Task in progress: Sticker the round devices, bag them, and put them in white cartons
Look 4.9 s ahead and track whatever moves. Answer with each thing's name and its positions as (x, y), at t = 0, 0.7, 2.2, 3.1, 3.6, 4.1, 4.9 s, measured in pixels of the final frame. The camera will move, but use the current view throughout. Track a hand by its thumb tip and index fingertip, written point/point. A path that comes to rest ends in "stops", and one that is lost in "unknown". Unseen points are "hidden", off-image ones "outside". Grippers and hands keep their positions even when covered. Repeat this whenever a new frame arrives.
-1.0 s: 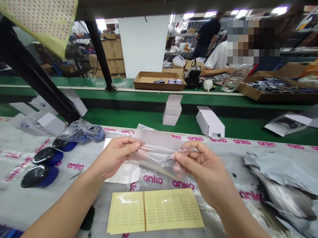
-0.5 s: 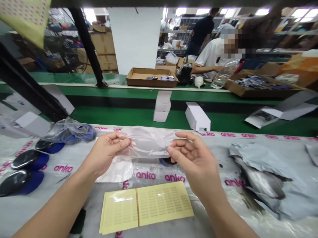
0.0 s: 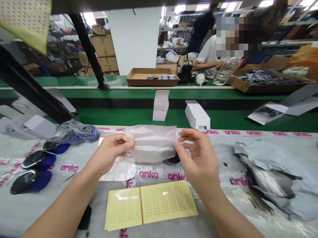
clear plastic bag: (152, 143) (138, 148) (144, 142) (147, 153) (142, 168) (138, 164) (146, 156)
blue and black round device: (173, 158) (173, 158) (173, 158) (166, 174) (158, 171) (160, 160) (151, 157)
left hand: (135, 142)/(131, 145) (142, 160)/(130, 162) (137, 138)/(130, 136) (145, 147)/(145, 149) (147, 153)/(148, 148) (146, 157)/(151, 149) (147, 150)/(146, 154)
right hand: (175, 141)/(179, 132) (134, 156)/(137, 161) (161, 143)/(160, 143) (167, 170)/(162, 154) (152, 182)/(151, 153) (158, 167)/(164, 143) (152, 165)/(148, 148)

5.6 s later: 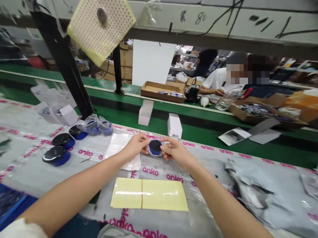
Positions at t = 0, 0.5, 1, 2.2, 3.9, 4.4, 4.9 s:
clear plastic bag: (155, 149) (154, 147) (154, 146) (137, 110) hidden hidden hidden
blue and black round device: (155, 148) (154, 148) (154, 147) (137, 110) hidden hidden hidden
white carton: (146, 114) (146, 114) (146, 114) (137, 109) hidden hidden (144, 114)
white carton: (174, 126) (174, 126) (174, 126) (174, 126) outside (304, 183) (304, 183)
left hand: (154, 139)/(148, 141) (147, 139)/(151, 138) (150, 143)/(153, 143) (133, 111)/(135, 109) unknown
right hand: (158, 145)/(160, 141) (171, 145)/(165, 144) (149, 157)/(154, 134) (143, 118)/(136, 113) outside (175, 161)/(176, 155) (188, 162)/(184, 160)

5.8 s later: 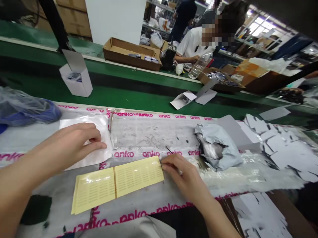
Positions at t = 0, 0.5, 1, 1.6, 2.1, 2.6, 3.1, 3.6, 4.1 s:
white carton: (183, 100) (183, 100) (183, 100) (183, 100) (183, 100) (183, 100) (183, 100) (183, 100) (161, 95)
yellow sticker sheet: (119, 182) (123, 178) (125, 176) (117, 185) (116, 186) (116, 180) (111, 179) (123, 166) (123, 166)
left hand: (109, 146)/(104, 150) (143, 172)/(147, 161) unknown
right hand: (164, 164)/(160, 163) (151, 177)/(157, 157) (159, 176)/(161, 162) (165, 170)/(164, 165) (165, 171)/(162, 170) (166, 170)/(165, 174) (179, 155)/(178, 157) (173, 153)/(174, 152) (171, 155)/(170, 155)

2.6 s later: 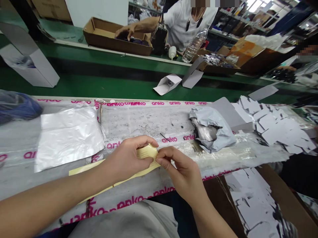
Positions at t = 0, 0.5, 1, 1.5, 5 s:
white carton: (167, 84) (167, 84) (167, 84) (153, 82) hidden
yellow sticker sheet: (114, 172) (110, 171) (122, 159) stops
left hand: (151, 158)/(158, 149) (149, 155)/(155, 140) (165, 79)/(157, 73) (157, 76)/(155, 77) (105, 73)/(107, 79)
right hand: (160, 157)/(158, 161) (173, 140)/(172, 143) (167, 140)/(168, 139) (165, 142)/(165, 142) (138, 87)/(132, 94)

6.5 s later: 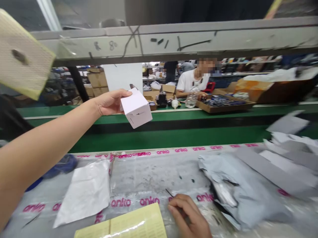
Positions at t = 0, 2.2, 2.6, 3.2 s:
white carton: (136, 109) (236, 145) stops
left hand: (133, 94)/(139, 95) (197, 144)/(197, 138) unknown

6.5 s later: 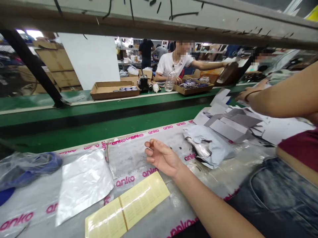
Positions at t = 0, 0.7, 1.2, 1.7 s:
right hand: (154, 143)/(152, 143) (148, 155)/(150, 153) (158, 181)/(162, 183) (159, 181)/(162, 184)

